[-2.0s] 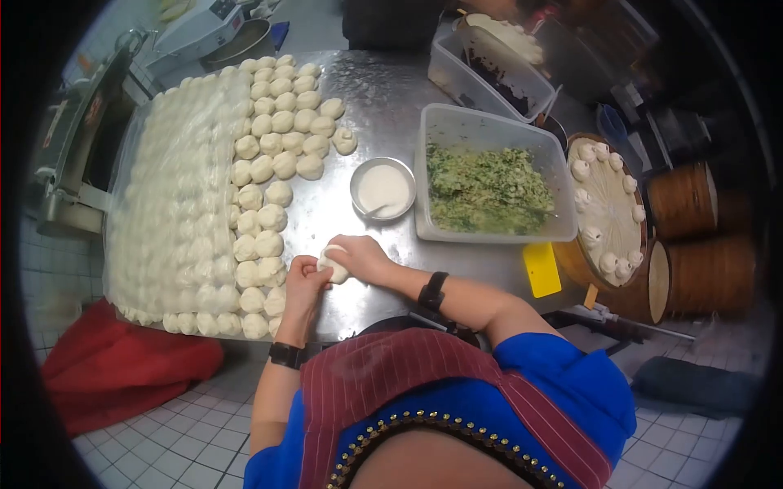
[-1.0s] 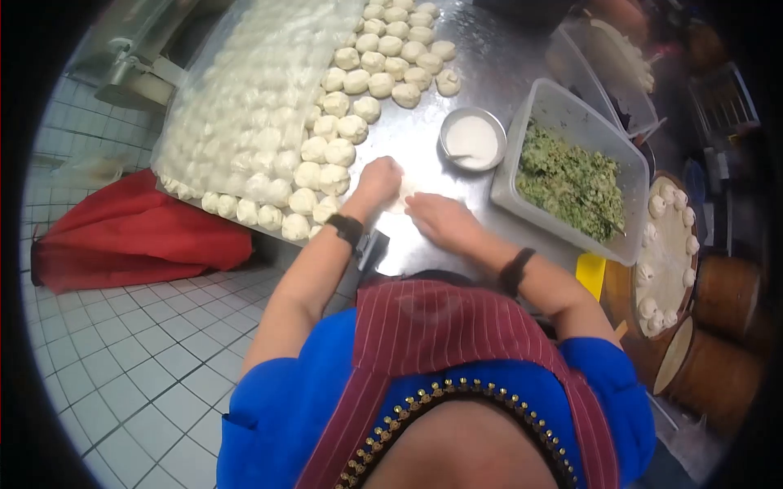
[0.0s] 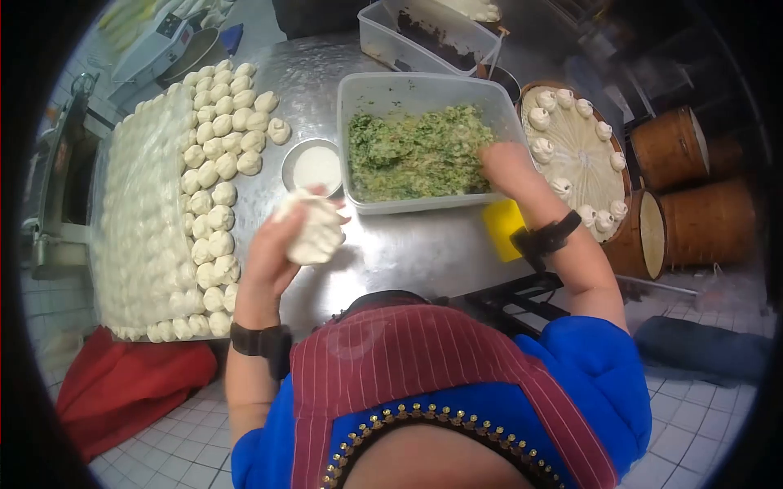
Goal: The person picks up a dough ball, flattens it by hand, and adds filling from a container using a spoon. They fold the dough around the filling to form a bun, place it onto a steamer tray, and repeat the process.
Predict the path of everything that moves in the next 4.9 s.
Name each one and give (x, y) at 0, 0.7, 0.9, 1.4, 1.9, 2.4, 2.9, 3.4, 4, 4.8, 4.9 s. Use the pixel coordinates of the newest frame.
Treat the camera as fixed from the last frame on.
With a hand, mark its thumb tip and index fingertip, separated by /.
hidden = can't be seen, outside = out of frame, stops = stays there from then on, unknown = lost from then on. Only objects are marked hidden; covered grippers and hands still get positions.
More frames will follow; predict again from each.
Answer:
white dough piece (filled bun): (313, 229) (400, 152) (389, 153) (395, 155) (430, 159) (394, 149) (392, 149) (393, 151) (400, 147) (432, 158) (438, 162)
metal fork: hidden hidden hidden (465, 186) (476, 163) (486, 171) (483, 169) (480, 168) (483, 152) hidden hidden
left hand: (304, 201)/(325, 188) (403, 140)/(401, 135) (389, 140)/(389, 135) (392, 140)/(395, 136) (444, 143)/(439, 141) (410, 145)/(395, 129) (407, 144)/(391, 127) (400, 146)/(391, 127) (410, 133)/(400, 124) (426, 139)/(435, 135) (434, 143)/(442, 142)
right hand: (488, 163)/(484, 155) (499, 161)/(498, 159) (506, 176)/(502, 171) (484, 189)/(475, 185) (495, 175)/(481, 171) (510, 184)/(504, 179) (485, 198)/(478, 194) (511, 175)/(498, 177) (511, 174)/(500, 162) (498, 197)/(496, 195) (495, 188)/(495, 183)

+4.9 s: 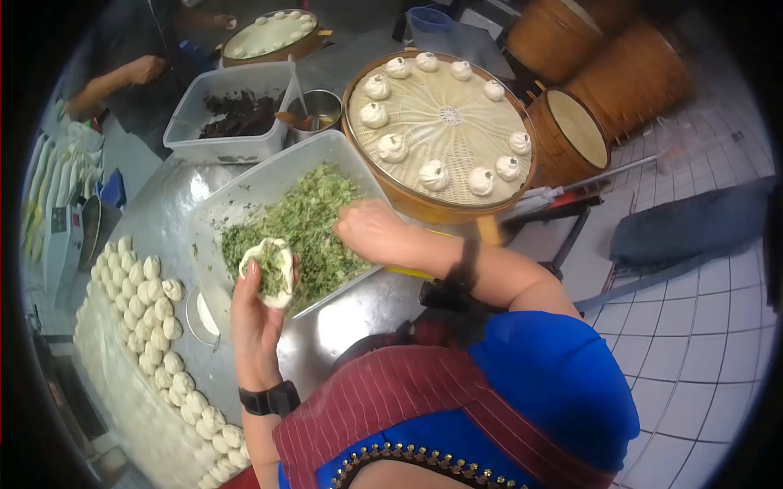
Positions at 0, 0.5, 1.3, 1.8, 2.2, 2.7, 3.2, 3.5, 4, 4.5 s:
white dough piece (filled bun): (269, 271) (271, 280) (284, 300) (269, 288) (261, 285) (257, 292) (256, 294) (254, 287) (253, 293) (247, 288)
left hand: (251, 262)/(265, 245) (255, 270)/(266, 248) (295, 297)/(294, 268) (254, 276)/(268, 259) (253, 285)/(255, 259) (251, 289)/(252, 260) (255, 292)/(260, 258) (251, 290)/(255, 262) (212, 269)/(260, 264) (199, 263)/(252, 258)
right hand: (352, 237)/(351, 231) (295, 270)/(287, 252) (288, 286)/(280, 270) (281, 274)/(277, 260) (277, 275)/(270, 260) (269, 286)/(258, 267) (260, 287)/(257, 275) (258, 278)/(252, 264) stops

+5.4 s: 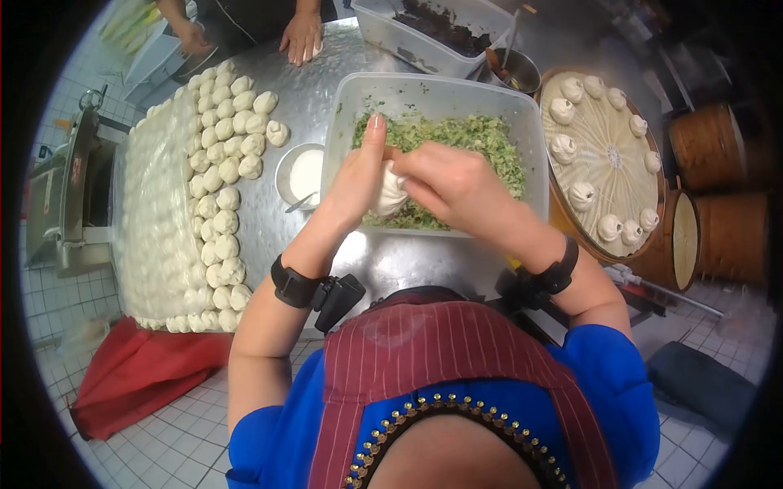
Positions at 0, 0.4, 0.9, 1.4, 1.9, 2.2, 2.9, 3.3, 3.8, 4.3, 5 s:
white dough piece (filled bun): (388, 189) (386, 173) (366, 197) (365, 192) (397, 182) (403, 194) (492, 141) (640, 139) (653, 191) hidden hidden
white dough ball (wrapper): (228, 198) (228, 198) (228, 198) (228, 198) (228, 198) (228, 198) (228, 198) (228, 198) (228, 198) (228, 198) (245, 193)
left hand: (370, 116)/(406, 167) (381, 100)/(405, 150) (336, 143)/(378, 180) (333, 140)/(379, 174) (369, 133)/(413, 161) (394, 130)/(431, 168) (461, 77)/(496, 99) (471, 93)/(480, 114) (360, 113)/(387, 126) (214, 263)/(220, 258) (183, 311)/(182, 304)
right hand: (411, 183)/(401, 164) (409, 176)/(406, 170) (459, 172)/(459, 164) (457, 160)/(461, 158) (419, 166)/(417, 161) (420, 185)/(423, 174) (502, 172)/(497, 104) (630, 146)/(637, 132) (648, 190)/(658, 180) (615, 65)/(612, 53) (234, 203)/(254, 190)

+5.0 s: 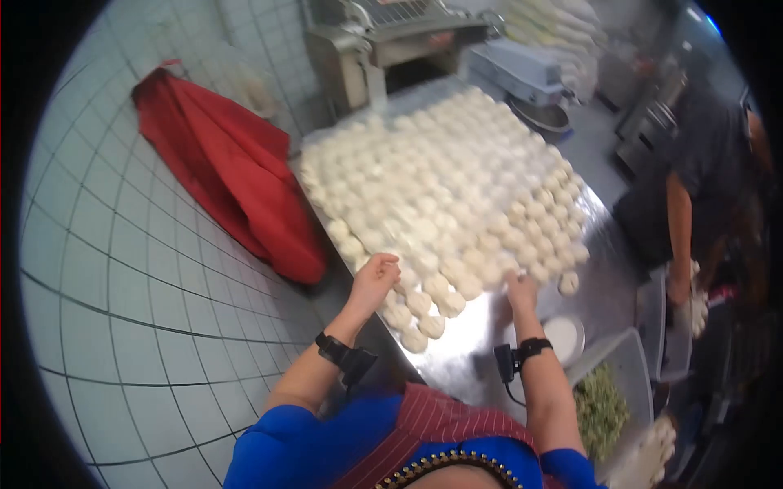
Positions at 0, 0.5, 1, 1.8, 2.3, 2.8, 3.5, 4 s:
white dough ball (wrapper): (511, 276) (507, 269) (500, 325) (477, 361) (482, 355) (480, 342) hidden hidden
left hand: (399, 269)/(399, 260) (492, 284)/(487, 269) (501, 325)/(498, 318) (478, 346)/(474, 350) (484, 341)/(480, 347) (492, 352)/(490, 323) (297, 108)/(298, 107) (265, 64)/(264, 63)
right hand: (503, 272)/(513, 281) (502, 266)/(511, 266) (514, 320)/(507, 312) (485, 372)/(491, 348) (497, 352)/(503, 346) (497, 359)/(498, 353) (456, 314)/(457, 307) (419, 232)/(423, 231)

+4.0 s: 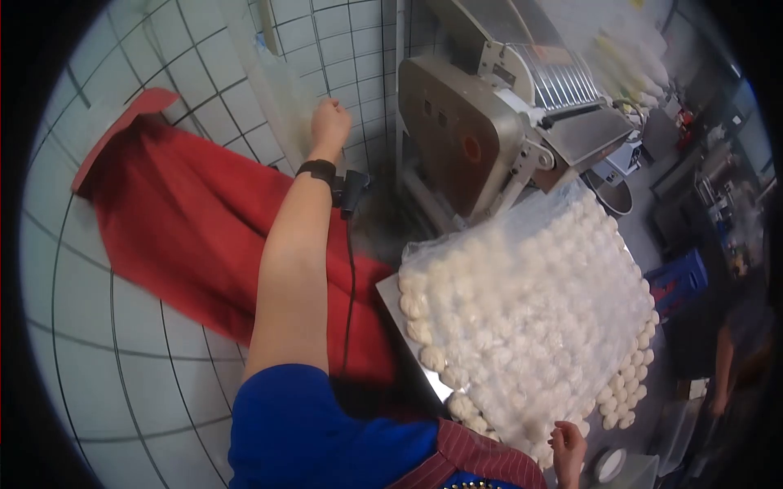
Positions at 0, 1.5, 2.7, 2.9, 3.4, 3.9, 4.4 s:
translucent paper liner: hidden hidden (621, 458) (614, 476) hidden outside hidden
left hand: (339, 108)/(335, 103) (320, 100)/(307, 93) (616, 455)/(617, 447) (612, 466)/(610, 463) (620, 469)/(620, 462) (634, 486)/(635, 479) (592, 476)/(593, 467)
right hand: (558, 432)/(558, 426) (549, 404)/(549, 397) (624, 463)/(619, 456) (621, 488)/(617, 481) unknown

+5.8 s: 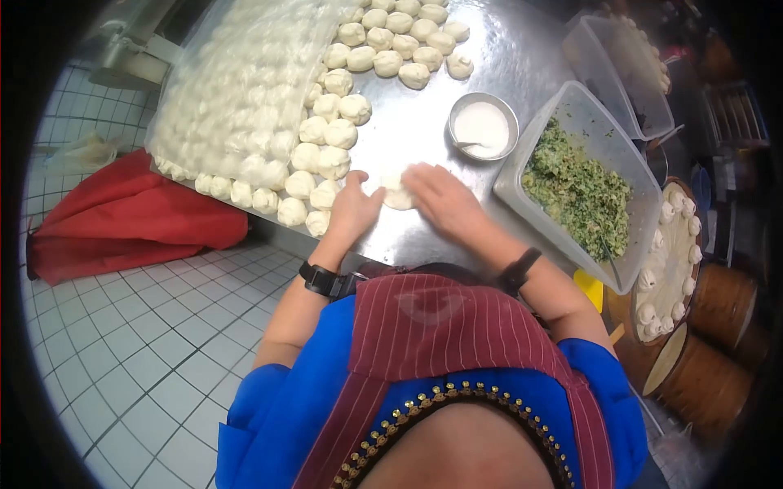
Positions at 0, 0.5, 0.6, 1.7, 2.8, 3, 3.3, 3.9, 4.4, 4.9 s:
metal fork: (611, 263) (611, 263) (611, 263) (627, 206) (618, 227) (614, 231) (601, 219) (623, 229) (637, 237) hidden
white dough ball (wrapper): (398, 191) (398, 191) (391, 186) (559, 173) (579, 186) (583, 189) (556, 160) (569, 169) (571, 163) (595, 197)
left hand: (380, 186)/(373, 184) (367, 164)/(367, 172) (346, 148)/(361, 158) (577, 162)/(575, 155) (610, 183)/(599, 180) (605, 203)/(598, 175) (578, 172)/(571, 143) (592, 160)/(586, 150) (593, 174)/(590, 150) (618, 186)/(619, 187)
right hand: (419, 203)/(411, 179) (405, 184)/(411, 175) (411, 187)/(418, 178) (633, 223)/(635, 224) (629, 249)/(621, 241) (627, 252)/(621, 244) (613, 239)/(611, 232) (642, 251)/(632, 246) (641, 258)/(637, 259) (623, 234)/(624, 216)

